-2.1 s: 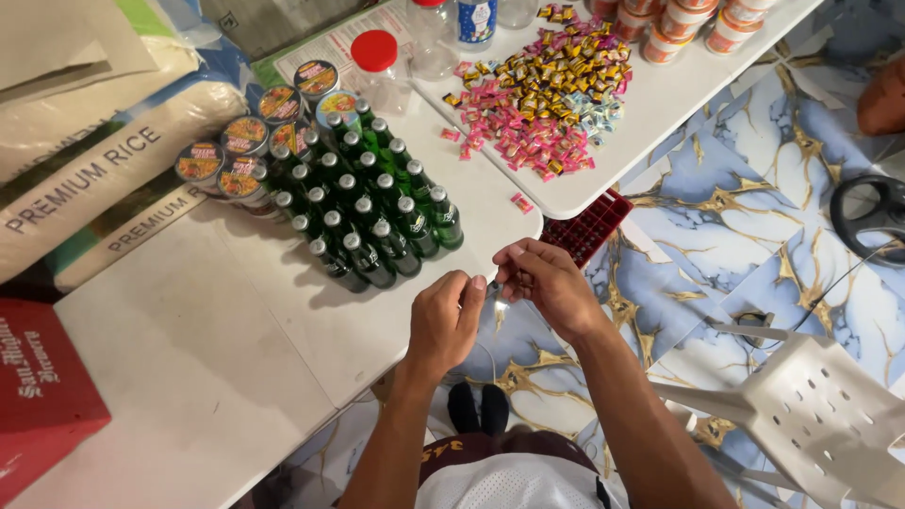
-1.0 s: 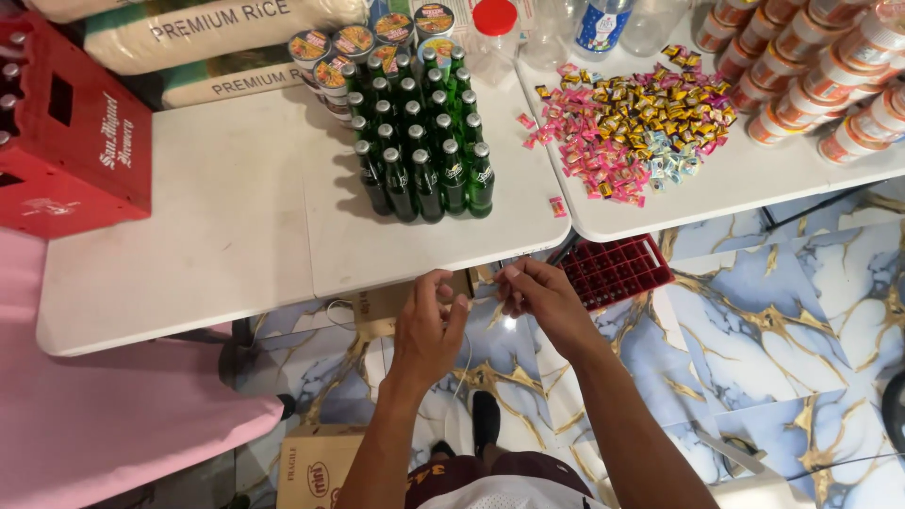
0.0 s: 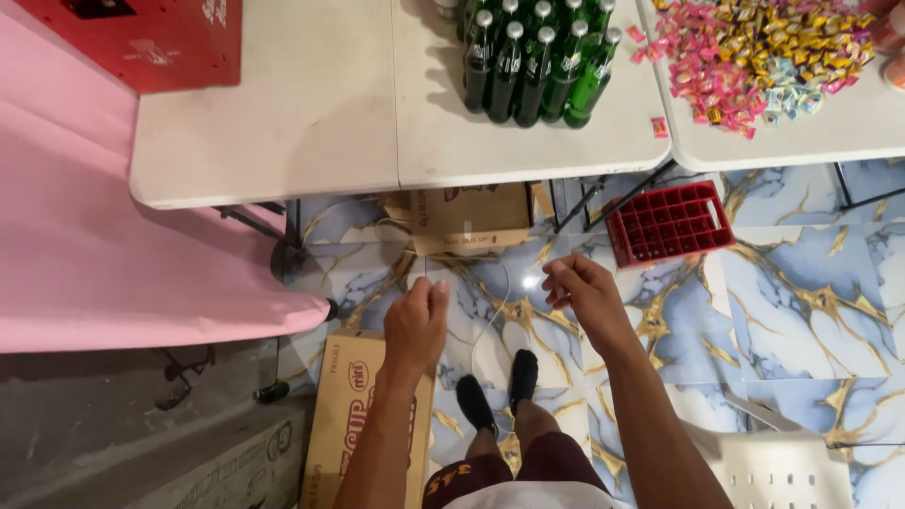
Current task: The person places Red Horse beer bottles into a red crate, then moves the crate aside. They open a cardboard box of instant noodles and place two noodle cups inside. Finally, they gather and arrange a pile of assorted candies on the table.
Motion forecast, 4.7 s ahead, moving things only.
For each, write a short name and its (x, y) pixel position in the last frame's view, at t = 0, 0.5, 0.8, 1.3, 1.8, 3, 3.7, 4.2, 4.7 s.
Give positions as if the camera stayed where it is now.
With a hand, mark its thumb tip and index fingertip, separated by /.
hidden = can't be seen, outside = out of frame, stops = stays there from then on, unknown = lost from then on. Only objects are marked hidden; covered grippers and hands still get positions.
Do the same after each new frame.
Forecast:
Creamy Seafood Cup Noodles cardboard box: (470, 216) (470, 216) (470, 216) (470, 216) (470, 216) (474, 225) (455, 305) (424, 368) outside
left hand: (444, 285)/(433, 302) (457, 291)/(454, 292) (467, 301)/(464, 303) (458, 303)/(431, 297) (449, 290)/(424, 280) (423, 246)/(410, 258) (391, 338)/(386, 354) (366, 363)/(355, 383) (271, 406)/(268, 416)
right hand: (558, 264)/(545, 273) (552, 259)/(549, 262) (562, 256)/(564, 237) (550, 271)/(556, 245) (519, 270)/(524, 245) (524, 233)/(537, 230) (513, 304)/(540, 308) (489, 332)/(517, 334) (415, 364)/(457, 346)

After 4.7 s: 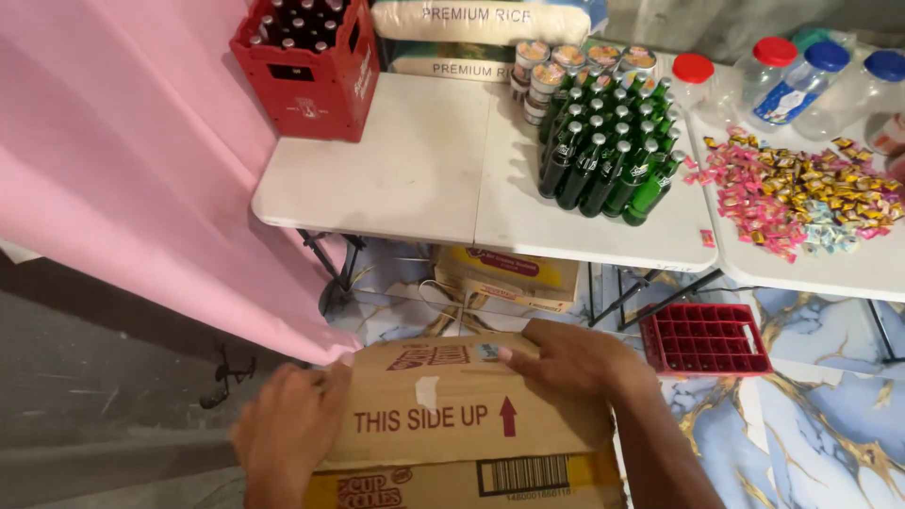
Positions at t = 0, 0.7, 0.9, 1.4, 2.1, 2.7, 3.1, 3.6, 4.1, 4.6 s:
Creamy Seafood Cup Noodles cardboard box: (460, 413) (323, 283) (382, 252) (438, 178) (423, 182) (417, 162) (414, 158) (409, 156) (413, 159) (421, 152)
left hand: (348, 367)/(331, 390) (67, 309)/(57, 305) (166, 287)/(168, 272) (298, 239)/(301, 225) (315, 268)/(288, 268) (324, 241)/(291, 234) (323, 236)/(294, 229) (323, 227)/(286, 215) (455, 282)/(455, 235) (459, 264)/(470, 256)
right hand: (505, 348)/(534, 354) (450, 316)/(495, 296) (471, 310)/(509, 291) (481, 253)/(511, 241) (467, 264)/(485, 235) (456, 247)/(474, 218) (453, 238)/(480, 212) (445, 234)/(482, 220) (453, 225)/(486, 217) (482, 203)/(495, 197)

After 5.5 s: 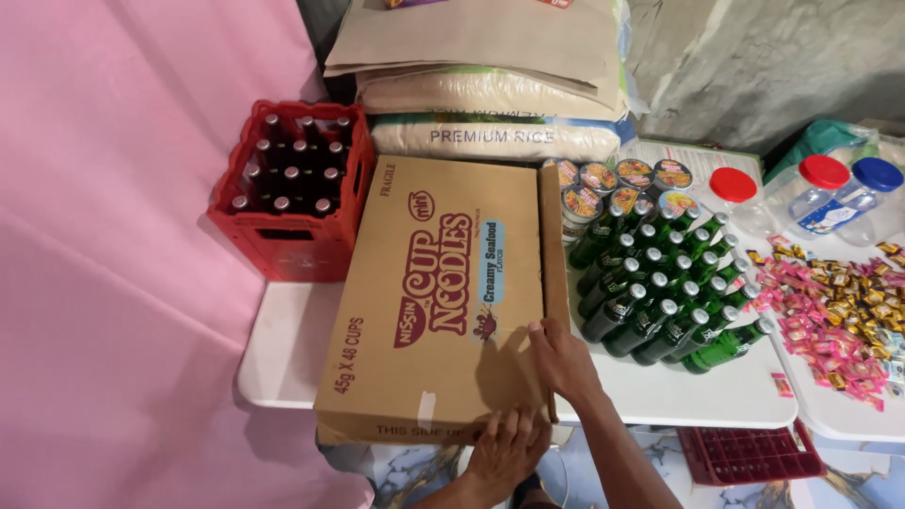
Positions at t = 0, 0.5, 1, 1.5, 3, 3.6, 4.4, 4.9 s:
left hand: (536, 446)/(549, 422) (533, 436)/(534, 392) (305, 348)/(238, 320) (236, 339)/(130, 335) (285, 366)/(155, 389) (288, 362)/(167, 382) (499, 412)/(472, 371) (596, 385)/(591, 322)
right hand: (535, 324)/(541, 327) (573, 316)/(551, 320) (526, 363)/(545, 345) (528, 378)/(537, 362) (545, 382)/(552, 349) (552, 375)/(555, 346) (501, 370)/(513, 352) (580, 313)/(518, 310)

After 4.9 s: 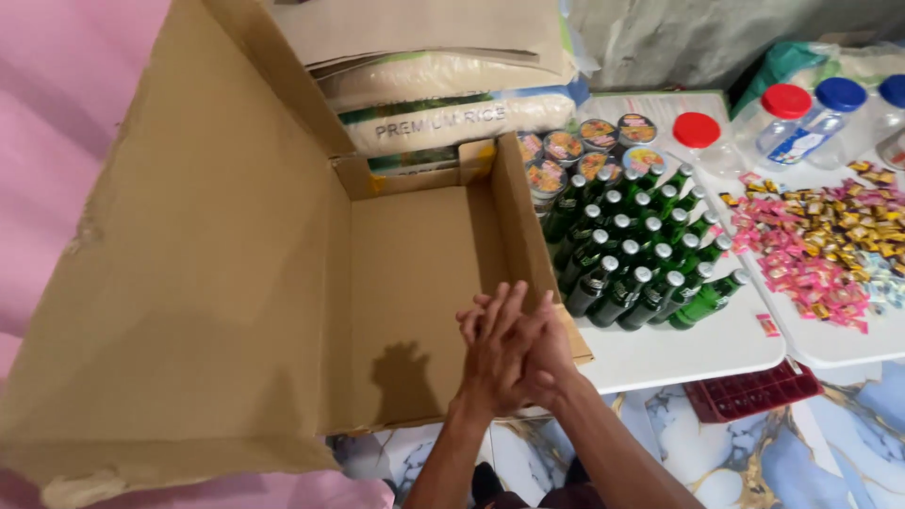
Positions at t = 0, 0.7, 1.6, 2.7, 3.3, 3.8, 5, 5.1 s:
left hand: (557, 372)/(547, 307) (492, 321)/(463, 287) (862, 328)/(841, 338) outside outside outside outside outside
right hand: (540, 296)/(479, 300) (564, 305)/(537, 313) (897, 315)/(861, 316) outside outside outside outside outside

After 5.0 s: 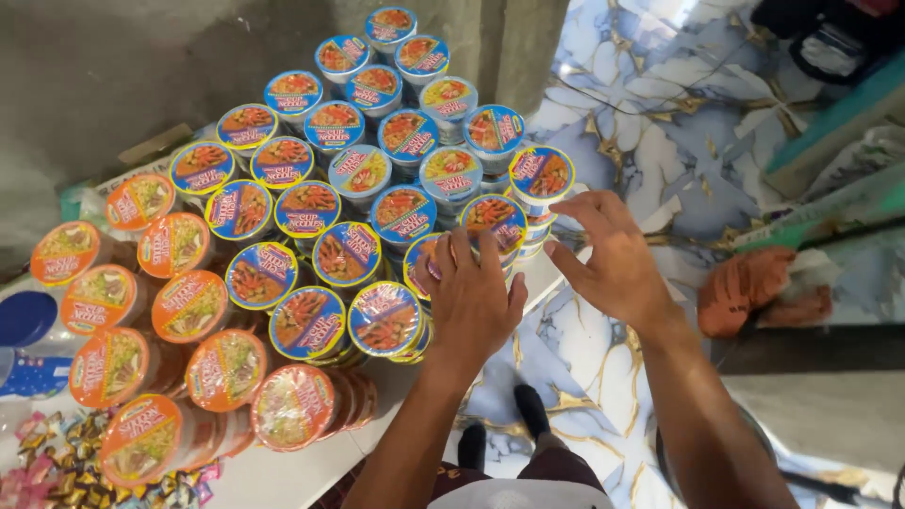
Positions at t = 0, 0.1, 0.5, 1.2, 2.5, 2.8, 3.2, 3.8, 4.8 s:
blue noodle cup with yellow rim: (493, 223) (493, 223) (490, 222) (457, 262) outside outside outside outside outside
blue noodle cup with yellow rim: (542, 177) (542, 177) (537, 182) (520, 170) outside outside outside outside outside
left hand: (521, 279)/(491, 238) (525, 265)/(489, 223) (529, 236)/(477, 204) (524, 256)/(403, 250) outside outside outside outside outside
right hand: (551, 246)/(553, 208) (551, 234)/(551, 196) (541, 219)/(537, 149) (557, 203)/(546, 86) outside outside outside outside outside

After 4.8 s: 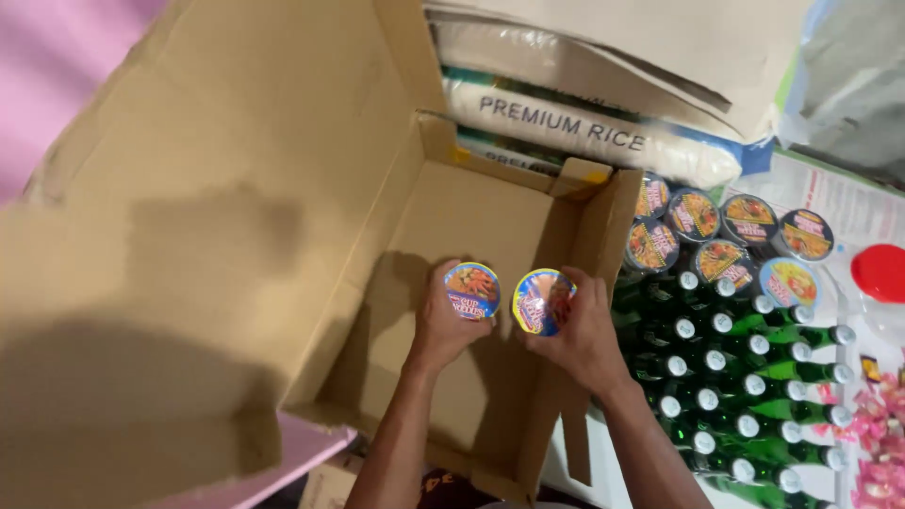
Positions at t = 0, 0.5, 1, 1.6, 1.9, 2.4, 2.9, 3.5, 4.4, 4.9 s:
blue noodle cup with yellow rim: (471, 291) (483, 225) (491, 219) (491, 204) stops
blue noodle cup with yellow rim: (544, 303) (530, 249) (536, 240) (538, 215) (547, 219) (547, 219) (547, 219) (547, 219) (547, 219) hidden
left hand: (494, 321)/(460, 259) (490, 240)/(464, 191) (500, 229)/(483, 187) (505, 224)/(485, 193) (523, 253)/(518, 226) (595, 327)/(584, 294) (771, 499)/(747, 460) outside outside outside
right hand: (527, 337)/(567, 269) (530, 259)/(523, 218) (531, 243)/(537, 204) (510, 242)/(549, 189) (544, 263)/(582, 234) (645, 349)/(688, 313) (807, 480)/(846, 438) outside outside outside

